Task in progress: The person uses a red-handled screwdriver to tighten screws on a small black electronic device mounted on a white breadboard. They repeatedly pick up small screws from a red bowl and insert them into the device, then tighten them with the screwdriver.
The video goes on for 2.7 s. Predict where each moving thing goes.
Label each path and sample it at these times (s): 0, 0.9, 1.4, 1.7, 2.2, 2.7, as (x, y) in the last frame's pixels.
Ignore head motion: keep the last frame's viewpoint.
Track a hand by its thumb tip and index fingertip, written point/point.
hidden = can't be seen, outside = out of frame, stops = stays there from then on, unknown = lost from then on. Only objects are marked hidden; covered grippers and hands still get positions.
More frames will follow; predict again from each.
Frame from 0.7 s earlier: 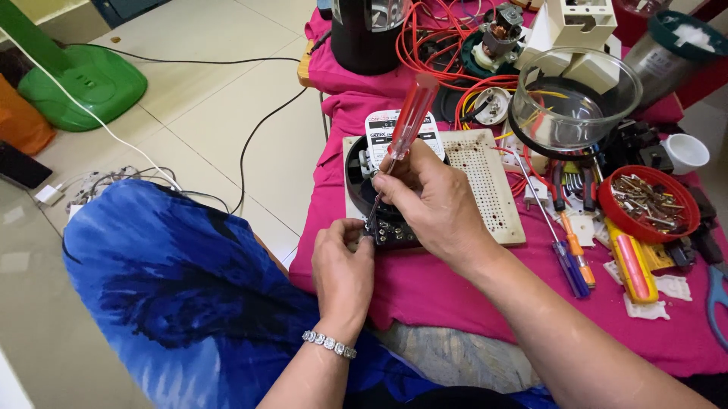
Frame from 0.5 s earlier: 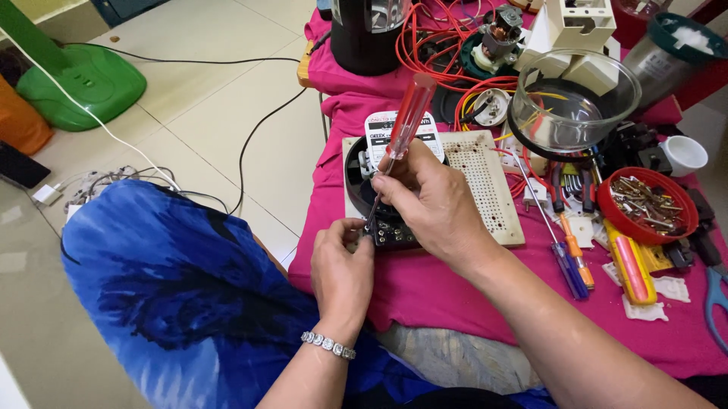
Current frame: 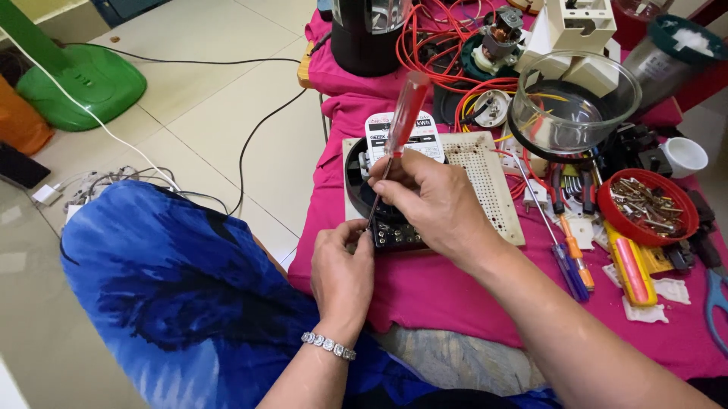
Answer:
right hand: (378, 184)/(374, 174) (377, 187)/(380, 181) (374, 183)/(385, 183) (377, 188)/(383, 184) (374, 192)/(365, 191) (383, 188)/(371, 180)

